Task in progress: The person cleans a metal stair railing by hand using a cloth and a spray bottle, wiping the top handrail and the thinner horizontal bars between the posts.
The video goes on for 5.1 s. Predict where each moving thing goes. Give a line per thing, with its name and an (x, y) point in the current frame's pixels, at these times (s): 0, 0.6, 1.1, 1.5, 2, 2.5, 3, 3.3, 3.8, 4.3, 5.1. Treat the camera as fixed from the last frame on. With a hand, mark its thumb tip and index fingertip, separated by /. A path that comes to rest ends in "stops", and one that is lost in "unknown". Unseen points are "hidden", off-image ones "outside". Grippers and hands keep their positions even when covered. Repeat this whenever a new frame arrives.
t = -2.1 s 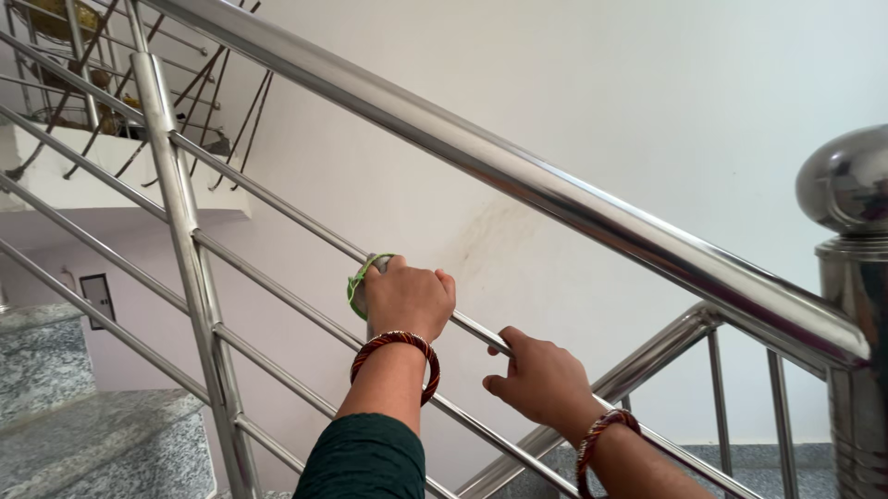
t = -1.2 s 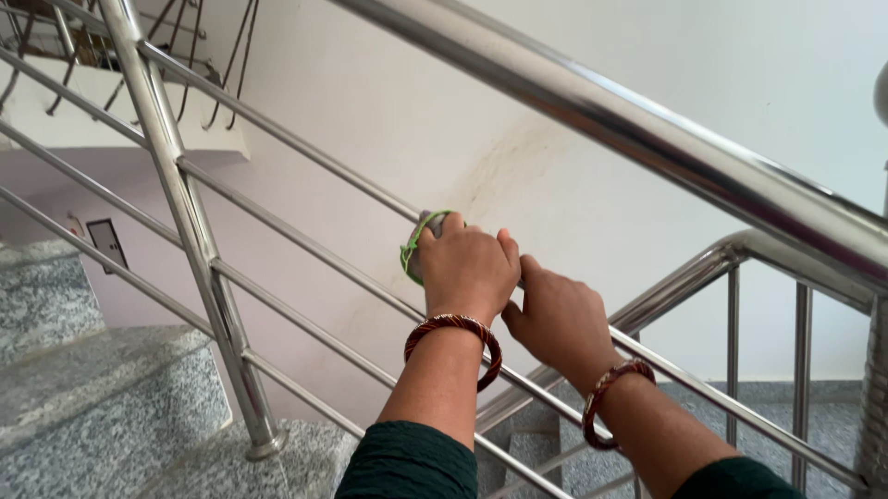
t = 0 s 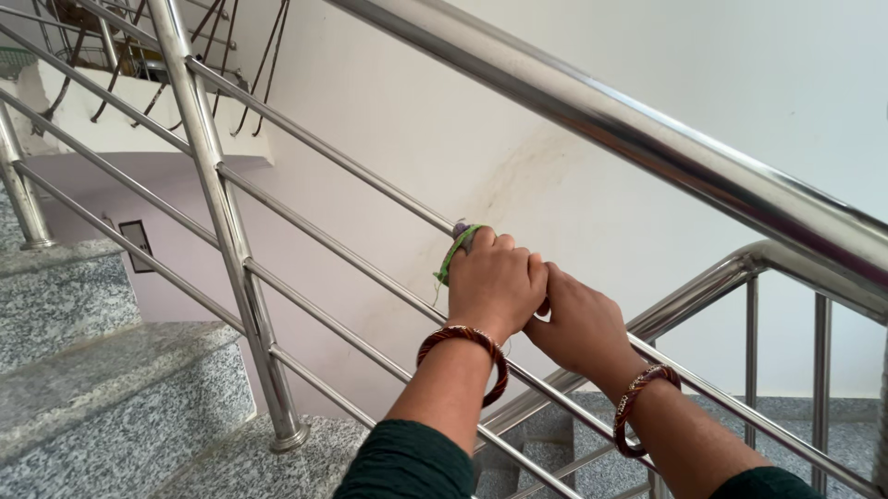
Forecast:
floral cloth with green trim: (459, 247) (587, 301) (655, 270) (662, 368) (688, 387) (649, 366) (571, 428) (577, 436) (632, 477) (612, 467) (622, 472)
left hand: (535, 255)/(517, 273) (595, 188)/(593, 199) (568, 214)/(540, 254) (539, 240)/(508, 286) (538, 239)/(506, 289) (553, 311)/(549, 298) (506, 341)/(505, 349) (506, 345)/(502, 359) stops
right hand: (522, 313)/(534, 290) (613, 238)/(596, 252) (681, 197)/(646, 228) (547, 284)/(555, 312) (572, 300)/(585, 326) (597, 364)/(585, 355) (558, 375)/(542, 388) (551, 400)/(564, 388) (572, 403)/(567, 416) (555, 399)/(555, 420) (563, 397)/(557, 416)

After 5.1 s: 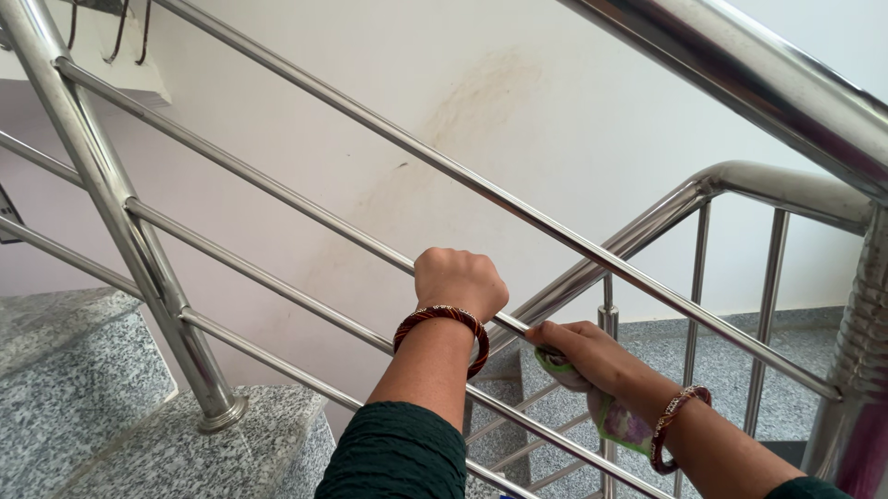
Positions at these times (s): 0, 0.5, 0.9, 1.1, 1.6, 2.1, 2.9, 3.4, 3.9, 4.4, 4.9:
floral cloth with green trim: (604, 405) (606, 404) (625, 405) (550, 381) (623, 410) (616, 413) (656, 419) (667, 430) (707, 445) (727, 446) (698, 433)
left hand: (476, 281)/(473, 305) (493, 267)/(475, 303) (506, 262)/(483, 300) (510, 261)/(488, 294) (506, 261)/(480, 303) (509, 259)/(481, 301) (511, 261)/(481, 309) (514, 261)/(492, 296) (665, 381)/(644, 398) stops
right hand: (539, 335)/(531, 355) (550, 335)/(541, 354) (575, 332)/(576, 341) (523, 315)/(510, 326) (599, 372)/(584, 376) (583, 350)/(575, 387) (622, 380)/(619, 404) (637, 384)/(641, 416) (681, 403)/(669, 430) (725, 403)/(716, 442) (671, 428)/(671, 412)

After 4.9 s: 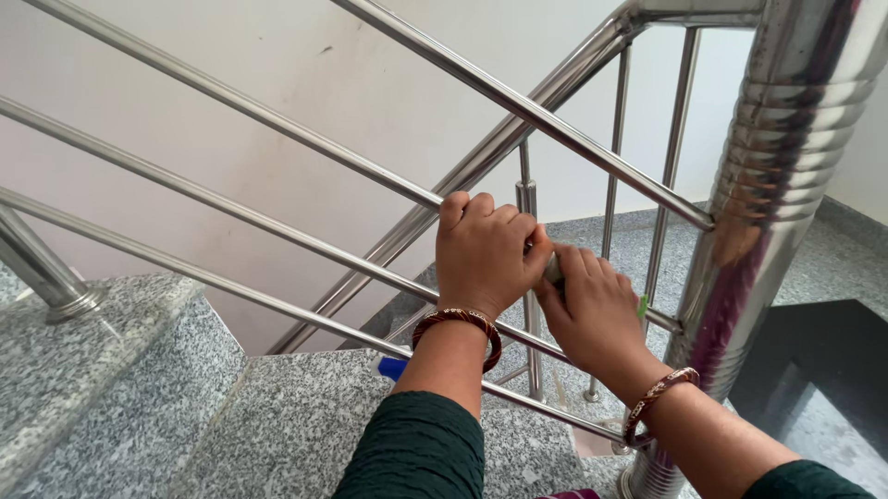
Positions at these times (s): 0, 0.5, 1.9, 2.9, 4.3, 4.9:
floral cloth with green trim: (576, 280) (575, 305) (549, 381) (536, 371) (572, 363) (572, 364)
left hand: (542, 225)/(523, 245) (540, 225)/(521, 247) (552, 259)/(551, 240) (530, 311)/(508, 307) (523, 308)/(514, 319) (525, 309)/(515, 322)
right hand: (548, 276)/(555, 264) (592, 303)/(574, 264) (553, 353)/(534, 336) (553, 368)/(545, 337) (579, 343)/(597, 356) (579, 329)/(579, 331)

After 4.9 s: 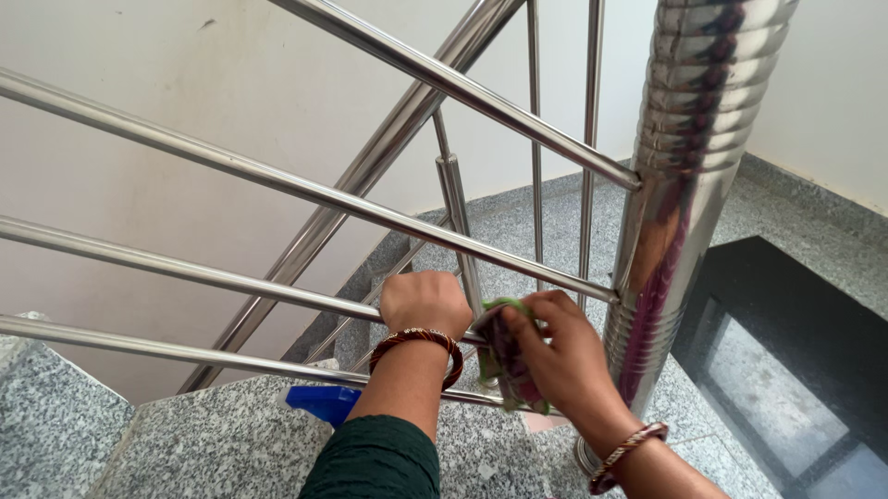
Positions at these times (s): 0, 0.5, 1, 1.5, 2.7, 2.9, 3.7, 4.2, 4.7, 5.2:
floral cloth with green trim: (506, 355) (501, 367) (587, 378) (539, 366) (586, 372) (562, 376) (501, 364) (500, 431) (498, 418) (556, 417)
left hand: (451, 301)/(441, 316) (449, 302)/(441, 314) (451, 303)/(441, 319) (488, 289)/(440, 323) (461, 287)/(441, 315) stops
right hand: (509, 316)/(511, 316) (504, 356)/(491, 330) (582, 390)/(571, 375) (557, 407)/(537, 371) (588, 392)/(579, 372) (565, 380)/(541, 354) (488, 362)/(487, 364) (527, 455)/(473, 406) (518, 443)/(475, 399) (575, 427)/(557, 421)

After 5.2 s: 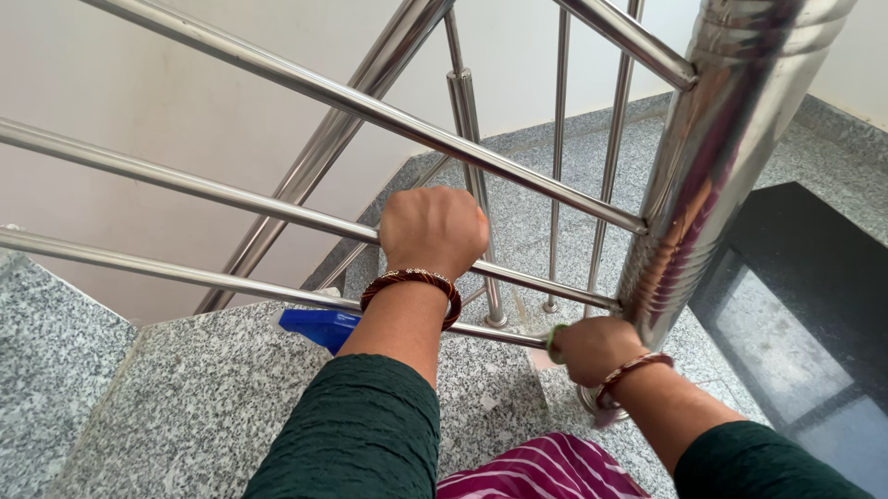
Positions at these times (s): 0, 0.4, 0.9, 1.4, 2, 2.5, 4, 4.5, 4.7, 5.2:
floral cloth with green trim: (566, 353) (538, 373) (537, 295) (565, 358) (572, 373) (637, 361) (741, 207) (704, 234) (673, 224) (720, 305)
left hand: (468, 205)/(449, 246) (478, 206)/(452, 234) (475, 204)/(449, 237) (471, 208)/(452, 236) (475, 206)/(451, 236) (472, 208)/(450, 234) (477, 227)/(445, 249) (475, 227)/(445, 246) (476, 222)/(446, 241) (469, 220)/(443, 239)
right hand: (585, 364)/(566, 357) (542, 326)/(541, 328) (557, 229)/(536, 249) (539, 331)/(530, 264) (548, 351)/(528, 258) (634, 355)/(605, 295) (682, 243)/(825, 132) (686, 264)/(773, 126) (699, 286)/(671, 168) (658, 207)/(658, 190)

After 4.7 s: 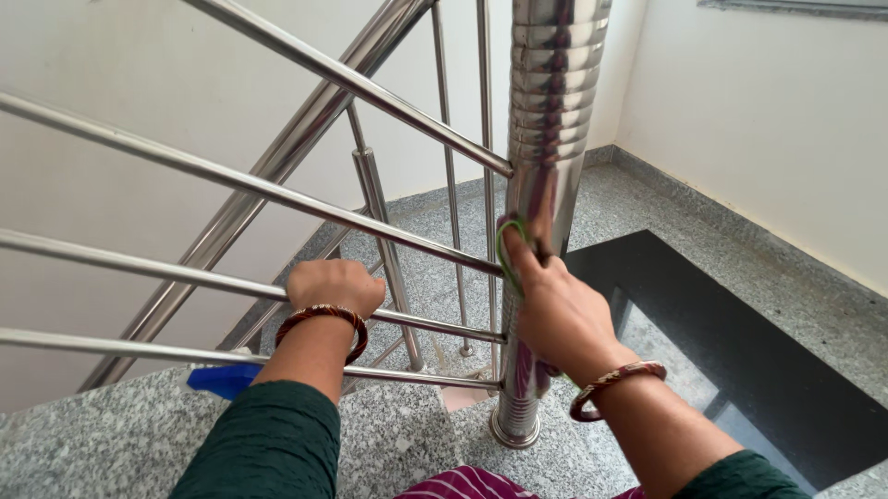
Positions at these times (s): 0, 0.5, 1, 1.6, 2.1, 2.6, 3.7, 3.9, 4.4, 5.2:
floral cloth with green trim: (516, 270) (544, 325) (577, 307) (587, 205) (532, 221) (533, 241) (534, 280) (531, 246) (529, 278) (529, 290)
left hand: (375, 279)/(351, 297) (369, 277)/(348, 295) (372, 278)/(350, 296) (370, 283)/(349, 302) (366, 289)/(348, 307) (476, 312)/(451, 313) (447, 332)/(434, 333) (446, 334)/(432, 335) (445, 332)/(436, 331) (480, 362)/(437, 345)
right hand: (539, 314)/(510, 230) (496, 259)/(499, 247) (602, 183)/(565, 220) (563, 212)/(623, 140) (501, 242)/(587, 174) (502, 254)/(578, 197) (521, 282)/(560, 221) (514, 246)/(558, 192) (502, 272)/(555, 241) (525, 290)/(527, 260)

